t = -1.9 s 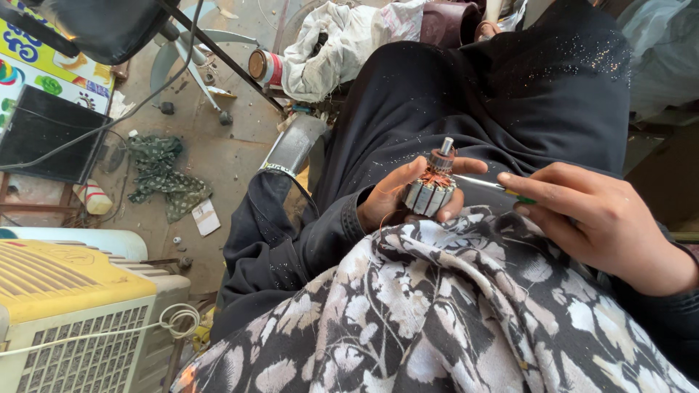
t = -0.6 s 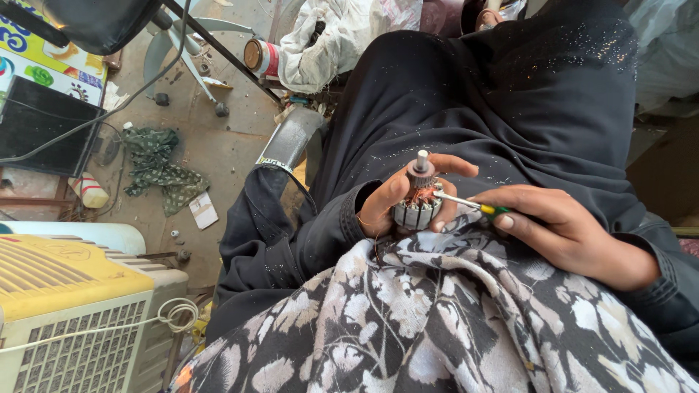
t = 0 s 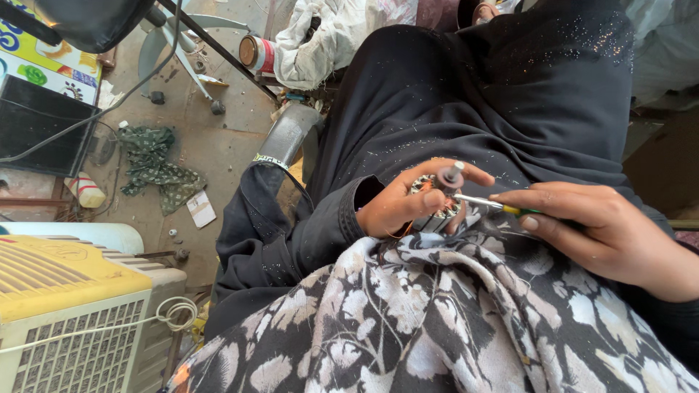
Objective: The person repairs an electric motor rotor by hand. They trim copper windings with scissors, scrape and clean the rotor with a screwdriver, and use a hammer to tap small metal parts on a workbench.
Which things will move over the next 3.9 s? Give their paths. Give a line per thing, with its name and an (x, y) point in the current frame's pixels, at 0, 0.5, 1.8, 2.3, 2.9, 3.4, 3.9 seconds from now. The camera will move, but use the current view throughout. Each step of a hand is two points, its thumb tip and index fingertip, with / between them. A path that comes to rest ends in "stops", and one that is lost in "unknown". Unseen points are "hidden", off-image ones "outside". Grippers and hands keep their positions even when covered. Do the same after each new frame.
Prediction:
copper-wound motor rotor: (439, 199) (432, 201) (421, 193) (421, 193) (406, 196) stops
green-handled screwdriver with yellow collar: (510, 210) (496, 211) (478, 199) (477, 196) (463, 205) (468, 188) (468, 187)
left hand: (444, 194)/(485, 180) (426, 180)/(484, 181) (402, 159)/(476, 173) (403, 164)/(476, 175) (392, 166)/(460, 173) (398, 169)/(458, 170) (403, 161)/(459, 163)
right hand: (530, 227)/(505, 201) (508, 227)/(484, 196) (489, 218)/(475, 188) (491, 214)/(473, 181) (475, 216)/(454, 192) (479, 202)/(461, 178) (472, 196)/(463, 175)

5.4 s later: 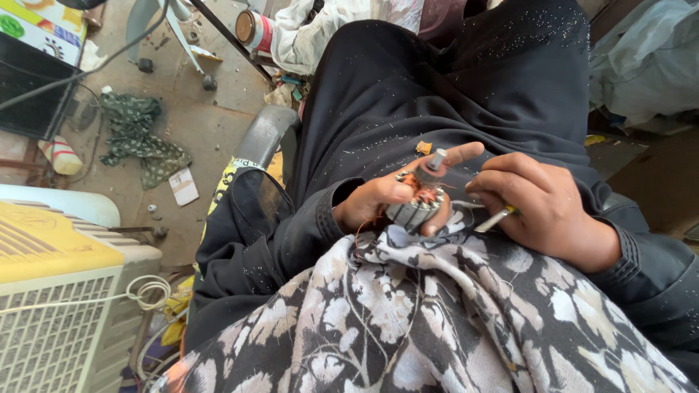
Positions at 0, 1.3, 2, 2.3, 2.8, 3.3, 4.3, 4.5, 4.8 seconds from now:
copper-wound motor rotor: (418, 199) (440, 171) (441, 174) (444, 178) (448, 184) (445, 184) (421, 176) (422, 185) (424, 190)
green-handled screwdriver with yellow collar: (509, 210) (543, 185) (519, 199) (529, 196) (514, 214) (509, 223) (499, 189) (477, 181) (472, 188)
left hand: (412, 189)/(475, 156) (421, 161)/(463, 161) (421, 162)/(462, 166) (428, 177)/(462, 169) (430, 183)/(456, 172) (430, 181)/(452, 175) (401, 166)/(446, 175) (407, 176)/(449, 177) (415, 186)/(450, 193)
right hand: (477, 196)/(473, 184) (492, 171)/(495, 158) (474, 181)/(475, 169) (485, 185)/(492, 159) (481, 199)/(480, 188) (485, 197)/(463, 185) (503, 207)/(487, 177) (500, 205)/(483, 177) (497, 208)/(474, 182)

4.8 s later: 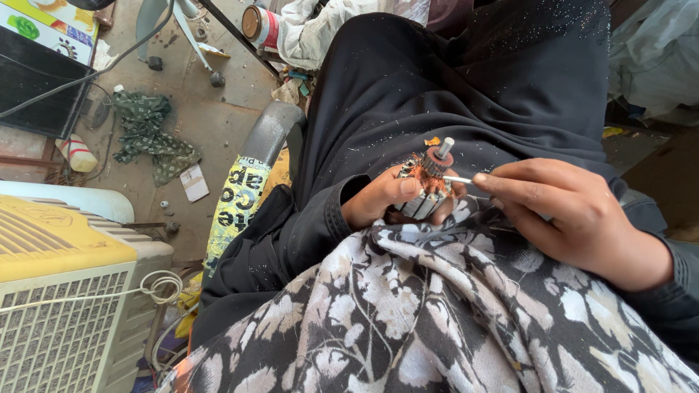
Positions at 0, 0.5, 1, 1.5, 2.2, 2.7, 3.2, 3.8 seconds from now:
copper-wound motor rotor: (428, 186) (420, 184) (426, 191) (433, 190) (414, 185) (421, 178) (422, 175) (447, 183)
green-handled screwdriver with yellow collar: (477, 183) (470, 224) (491, 192) (490, 195) (478, 191) (483, 179) (499, 175) (489, 232)
left hand: (419, 182)/(455, 188) (403, 175)/(443, 165) (413, 192)/(450, 202) (430, 198)/(459, 175) (410, 195)/(443, 186) (426, 192)/(440, 151) (399, 169)/(451, 174) (450, 205)/(467, 173)
right hand: (503, 204)/(479, 177) (503, 235)/(475, 217) (512, 207)/(485, 186) (517, 221)/(483, 189) (500, 211)/(478, 188) (508, 204)/(479, 178) (475, 186)/(483, 158) (474, 198)/(475, 199)

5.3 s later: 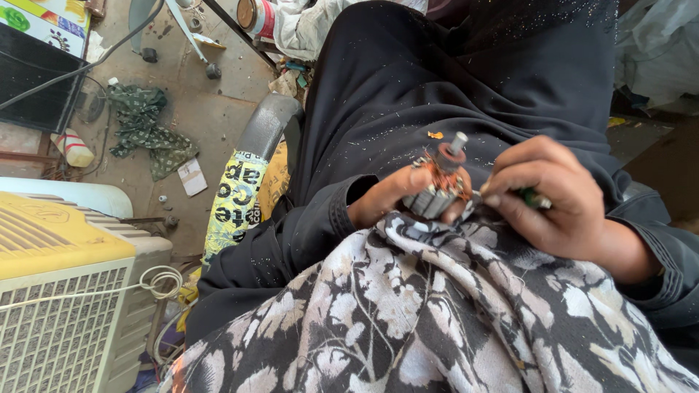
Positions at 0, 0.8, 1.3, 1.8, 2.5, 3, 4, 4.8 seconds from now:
copper-wound motor rotor: (439, 186) (437, 187) (444, 207) (443, 193) (446, 193) (448, 200) (440, 201) (427, 190)
green-handled screwdriver with yellow collar: (532, 198) (483, 179) (484, 203) (485, 228) (488, 192) (493, 210) (485, 197) (477, 210)
left hand: (423, 166)/(463, 188) (427, 181)/(464, 173) (446, 205)/(468, 214) (437, 174)/(466, 206) (444, 191)/(469, 186) (446, 204)/(474, 191) (432, 178)/(468, 211) (416, 162)/(437, 219)
right hand: (491, 197)/(493, 188) (507, 195)/(487, 170) (513, 219)/(491, 194) (513, 238)/(495, 217) (515, 214)/(492, 182) (517, 223)/(500, 199) (514, 213)/(494, 186) (508, 225)/(488, 201)

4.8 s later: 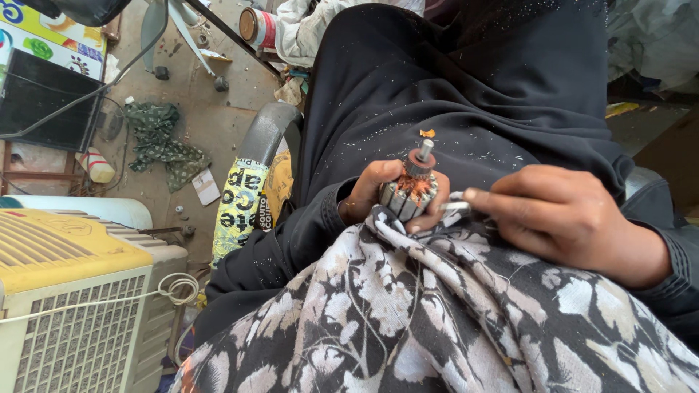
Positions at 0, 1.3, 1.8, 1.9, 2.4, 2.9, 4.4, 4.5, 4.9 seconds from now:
copper-wound motor rotor: (412, 188) (416, 174) (418, 169) (418, 168) (420, 175) (426, 210) (420, 158) (422, 160) (428, 175)
green-handled screwdriver with yellow collar: (464, 204) (473, 177) (459, 166) (459, 165) (456, 167) (468, 203) (459, 199) (473, 183) (502, 132)
left hand: (399, 160)/(424, 216) (393, 133)/(453, 180) (384, 134)/(447, 171) (383, 134)/(446, 170) (399, 139)/(449, 182) (402, 182)/(453, 220) (386, 134)/(445, 157) (392, 143)/(444, 158) (432, 211)/(436, 149)
right hand: (497, 218)/(473, 195) (482, 184)/(465, 161) (483, 180)/(462, 155) (483, 178)/(462, 154) (482, 182)/(460, 159) (488, 207)/(469, 192) (485, 210)/(463, 190) (492, 193)/(473, 173) (510, 143)/(498, 116)

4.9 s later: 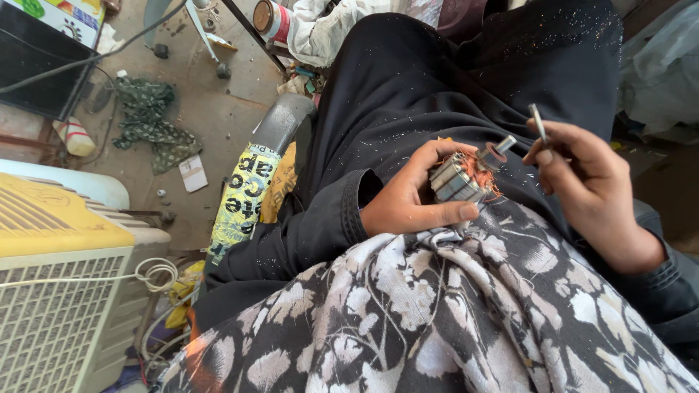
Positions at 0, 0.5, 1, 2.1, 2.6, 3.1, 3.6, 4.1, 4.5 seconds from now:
copper-wound motor rotor: (464, 177) (462, 182) (445, 118) outside outside outside outside outside outside
green-handled screwdriver with yellow collar: (544, 142) (531, 186) (606, 65) outside stops
left hand: (467, 212)/(473, 152) (469, 226)/(466, 151) (451, 159)/(442, 86) outside outside outside outside outside outside
right hand: (545, 154)/(536, 127) (500, 198)/(500, 175) (587, 91)/(594, 47) outside outside outside outside outside outside

